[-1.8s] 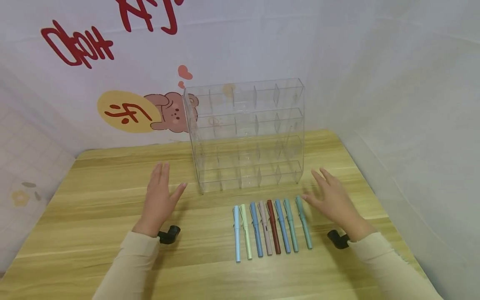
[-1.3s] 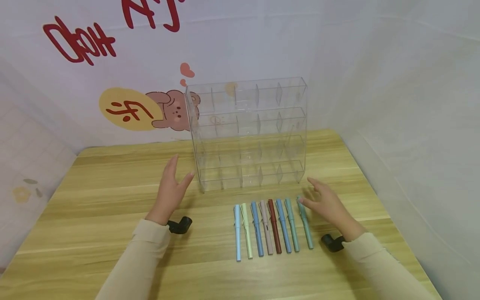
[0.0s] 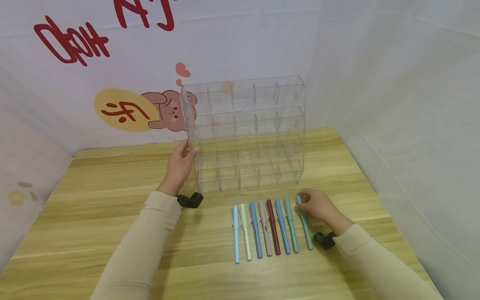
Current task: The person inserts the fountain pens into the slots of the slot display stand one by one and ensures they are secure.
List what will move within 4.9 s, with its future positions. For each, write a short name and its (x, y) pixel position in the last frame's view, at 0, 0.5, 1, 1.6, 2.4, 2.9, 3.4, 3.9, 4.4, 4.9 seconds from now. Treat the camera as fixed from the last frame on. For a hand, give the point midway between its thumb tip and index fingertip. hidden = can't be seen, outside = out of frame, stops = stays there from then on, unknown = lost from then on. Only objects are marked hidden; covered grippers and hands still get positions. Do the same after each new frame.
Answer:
teal green fountain pen: (305, 223) (304, 223) (306, 216) (306, 191) (287, 138) (283, 108) (277, 92) (273, 77) (264, 79) (256, 84)
right hand: (299, 203) (298, 204) (303, 194) (309, 169) (305, 118) (304, 88) (301, 71) (299, 60) (285, 62) (272, 68)

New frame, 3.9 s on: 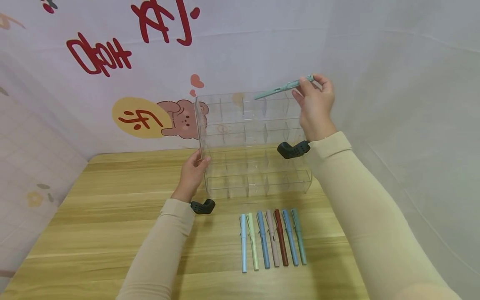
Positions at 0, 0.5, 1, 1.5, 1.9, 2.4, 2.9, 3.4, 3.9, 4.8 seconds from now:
teal green fountain pen: (283, 88) (275, 90) (267, 95) stops
right hand: (308, 73) (295, 75) (282, 80) (278, 82) (279, 84) (279, 85) (292, 92) (305, 131) (303, 172) (296, 206)

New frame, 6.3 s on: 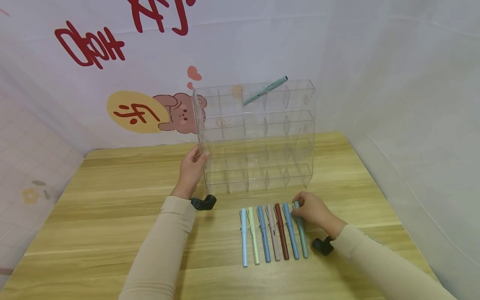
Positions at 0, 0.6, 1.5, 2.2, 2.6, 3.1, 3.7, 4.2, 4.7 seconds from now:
teal green fountain pen: (301, 229) (301, 221) (311, 184) (312, 145) (313, 122) (316, 96) (319, 76) (309, 75) (296, 81)
right hand: (294, 210) (297, 197) (313, 159) (327, 121) (334, 97) (341, 74) (347, 56) (334, 57) (319, 64)

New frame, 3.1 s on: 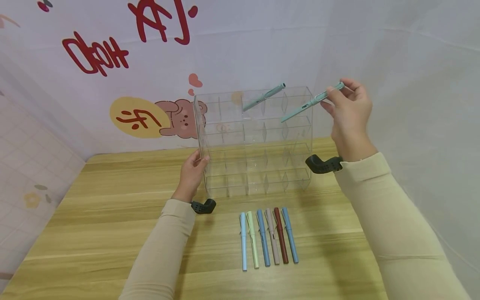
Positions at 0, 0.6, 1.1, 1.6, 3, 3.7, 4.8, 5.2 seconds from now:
teal green fountain pen: (312, 103) (315, 83) (305, 82) (293, 88) (287, 95) stops
right hand: (336, 82) (341, 65) (329, 65) (315, 72) (304, 80) (312, 82) (307, 161) (297, 183)

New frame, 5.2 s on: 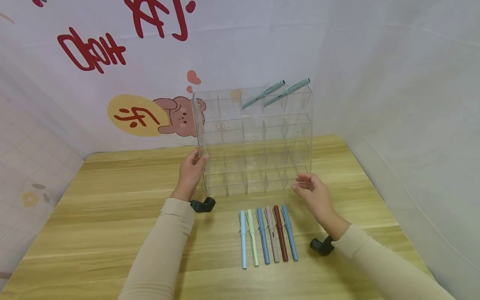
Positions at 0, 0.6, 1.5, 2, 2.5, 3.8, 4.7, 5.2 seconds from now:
blue fountain pen: (289, 232) (289, 232) (289, 232) (289, 231) (290, 229) (295, 196) (288, 150) (285, 128)
right hand: (297, 182) (289, 202) (283, 213) (283, 213) (284, 211) (298, 173) (304, 129) (306, 113)

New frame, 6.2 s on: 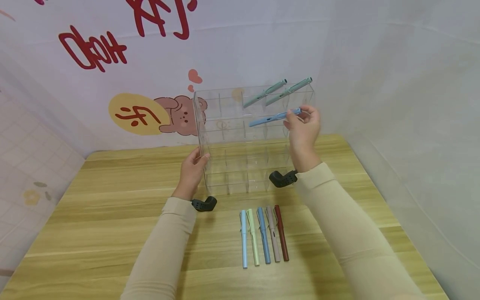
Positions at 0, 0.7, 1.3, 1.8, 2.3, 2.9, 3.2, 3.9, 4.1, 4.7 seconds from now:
blue fountain pen: (276, 118) (269, 122) stops
right hand: (294, 108) (284, 112) (281, 114) (280, 114) (283, 115) (294, 139) (293, 156) (285, 189) (284, 194) (278, 207)

